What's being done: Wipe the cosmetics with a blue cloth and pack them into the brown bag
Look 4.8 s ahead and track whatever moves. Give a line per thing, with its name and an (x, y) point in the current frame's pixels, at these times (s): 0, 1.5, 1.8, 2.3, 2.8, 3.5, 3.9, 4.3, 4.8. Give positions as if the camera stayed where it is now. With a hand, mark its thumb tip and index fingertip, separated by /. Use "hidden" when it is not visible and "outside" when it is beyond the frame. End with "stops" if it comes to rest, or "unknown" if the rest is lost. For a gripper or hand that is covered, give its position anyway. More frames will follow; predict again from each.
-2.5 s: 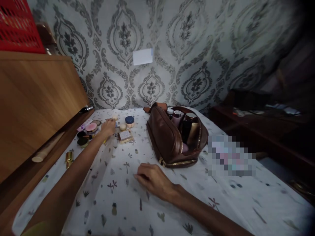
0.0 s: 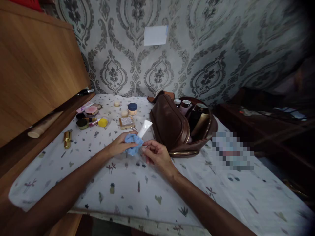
blue cloth: (133, 144) (124, 137) (124, 137) (126, 137) (124, 136) (137, 158) (132, 149) (126, 139) (129, 141)
white tube with black cap: (144, 130) (145, 140) (145, 140) (147, 139) (141, 141) (146, 145) (149, 146) (144, 143) (146, 140)
left hand: (141, 144)/(140, 143) (132, 136)/(129, 137) (131, 134)/(130, 136) (135, 139)/(134, 132) (133, 132)/(129, 136) (138, 156)/(134, 157) (135, 153)/(137, 145) (133, 134)/(131, 139) (136, 140)/(135, 138)
right hand: (140, 147)/(142, 147) (149, 144)/(154, 149) (150, 144)/(150, 141) (151, 141)/(153, 141) (147, 142)/(149, 151) (148, 145)/(145, 143) (155, 141)/(150, 140) (151, 142)/(151, 141) (151, 142)/(151, 139)

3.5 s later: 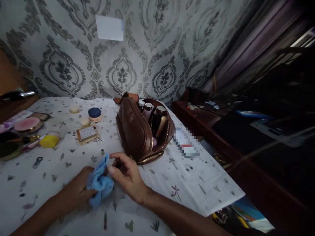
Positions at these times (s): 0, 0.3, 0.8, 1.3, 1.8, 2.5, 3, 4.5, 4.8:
blue cloth: (100, 182) (92, 173) (82, 161) (85, 164) (88, 168) (93, 173) (109, 179) (140, 155) (140, 154)
white tube with black cap: (107, 167) (110, 168) (105, 163) (106, 159) (113, 164) (113, 188) (126, 181) hidden hidden
left hand: (101, 180)/(97, 179) (96, 177)/(100, 164) (92, 152)/(92, 157) (95, 161)/(97, 155) unknown
right hand: (107, 169)/(106, 164) (115, 162)/(110, 160) (111, 162)/(113, 159) (109, 165)/(112, 156) (103, 174)/(104, 167) (110, 201)/(110, 178) (132, 186)/(128, 181) (161, 129)/(159, 128) (162, 127)/(160, 127)

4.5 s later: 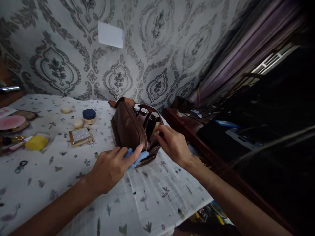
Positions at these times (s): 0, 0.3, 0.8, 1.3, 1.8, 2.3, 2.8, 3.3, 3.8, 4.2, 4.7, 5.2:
blue cloth: (137, 158) (137, 157) (136, 157) (136, 157) (136, 158) (136, 157) (138, 160) (100, 165) (97, 167) (95, 161) (88, 163) (93, 163)
left hand: (120, 156)/(142, 146) (118, 156)/(141, 146) (116, 157)/(141, 145) (119, 156)/(141, 146) (124, 156)/(142, 147) (124, 156)/(142, 147) (118, 157)/(143, 145) (86, 165)/(100, 160) (97, 165)/(96, 159) (88, 162)/(96, 154) (87, 162)/(93, 160) (100, 158)/(95, 158)
right hand: (156, 134)/(154, 133) (157, 131)/(155, 131) (161, 130)/(159, 121) (160, 145)/(163, 154) (164, 152)/(162, 156) (165, 152)/(159, 150) (169, 148)/(165, 145) (151, 162)/(151, 143) (132, 167)/(151, 142) (115, 177)/(112, 160) (97, 175)/(103, 175) (100, 172)/(96, 155)

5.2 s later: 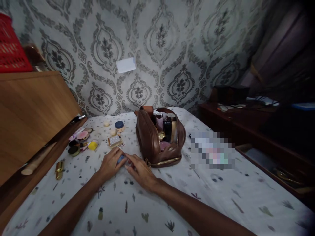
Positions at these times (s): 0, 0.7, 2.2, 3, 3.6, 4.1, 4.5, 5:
blue cloth: (122, 159) (122, 124) (128, 156) (120, 152) (122, 151) (117, 150) (115, 160) (113, 168)
cream jar with navy lid: (120, 127) (122, 127) hidden (127, 160) (126, 161) (124, 159) (127, 157) (125, 162)
left hand: (126, 156)/(123, 157) (126, 125)/(122, 122) (133, 154)/(136, 151) (121, 149)/(126, 147) (125, 149)/(128, 147) (120, 145)/(122, 144) (120, 154)/(124, 146) (120, 162)/(124, 149)
right hand: (126, 166)/(123, 153) (128, 165)/(126, 154) (127, 166)/(126, 155) (125, 168)/(126, 153) (122, 172)/(127, 153) (118, 164)/(126, 153) (127, 154)/(126, 151) (124, 155)/(124, 153)

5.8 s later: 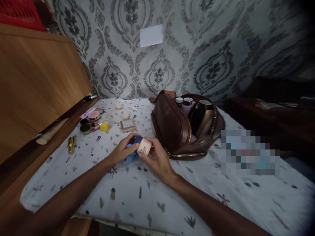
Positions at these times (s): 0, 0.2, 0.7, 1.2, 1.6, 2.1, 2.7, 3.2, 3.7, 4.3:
blue cloth: (131, 153) (130, 156) (130, 156) (128, 156) (129, 153) (129, 154) (130, 153) (130, 151) (129, 138) (138, 149)
cream jar with navy lid: (142, 146) (141, 147) (145, 142) (143, 143) (144, 146) (145, 145) (145, 146) (145, 148) (140, 149) (146, 153)
left hand: (140, 143)/(141, 138) (137, 139)/(139, 144) (138, 144)/(141, 133) (136, 141)/(140, 139) (139, 149)/(141, 135) (139, 148)/(140, 136) (140, 151)/(141, 134) (141, 155)/(142, 137) (126, 130)/(133, 131) (144, 157)/(144, 141)
right hand: (139, 151)/(142, 140) (140, 153)/(141, 140) (142, 149)/(147, 136) (142, 150)/(146, 135) (149, 139)/(146, 136) (146, 141)/(144, 138) (148, 138)/(144, 141) (149, 138)/(145, 146) (139, 154)/(141, 142) (146, 139)/(140, 150)

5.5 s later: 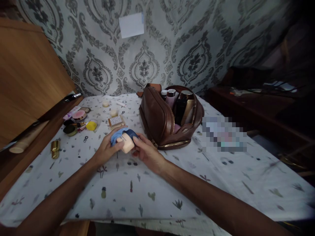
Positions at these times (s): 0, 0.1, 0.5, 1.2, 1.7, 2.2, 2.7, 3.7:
blue cloth: (117, 136) (114, 137) (122, 137) (114, 156) (137, 151) (174, 147) (168, 149) (160, 146)
cream jar with navy lid: (128, 141) (126, 143) (128, 142) (126, 141) (160, 126) (193, 109) (182, 119) (187, 119)
left hand: (124, 140)/(126, 128) (120, 135)/(125, 131) (131, 150)/(128, 130) (120, 144)/(125, 143) (148, 130)/(150, 146) (172, 148)/(178, 133) (167, 148)/(179, 136) (152, 149)/(178, 135)
right hand: (131, 138)/(130, 137) (131, 140)/(128, 140) (130, 140)/(132, 138) (126, 152)/(127, 130) (160, 140)/(164, 114) (190, 116)/(191, 98) (182, 125)/(181, 117) (202, 147)/(186, 137)

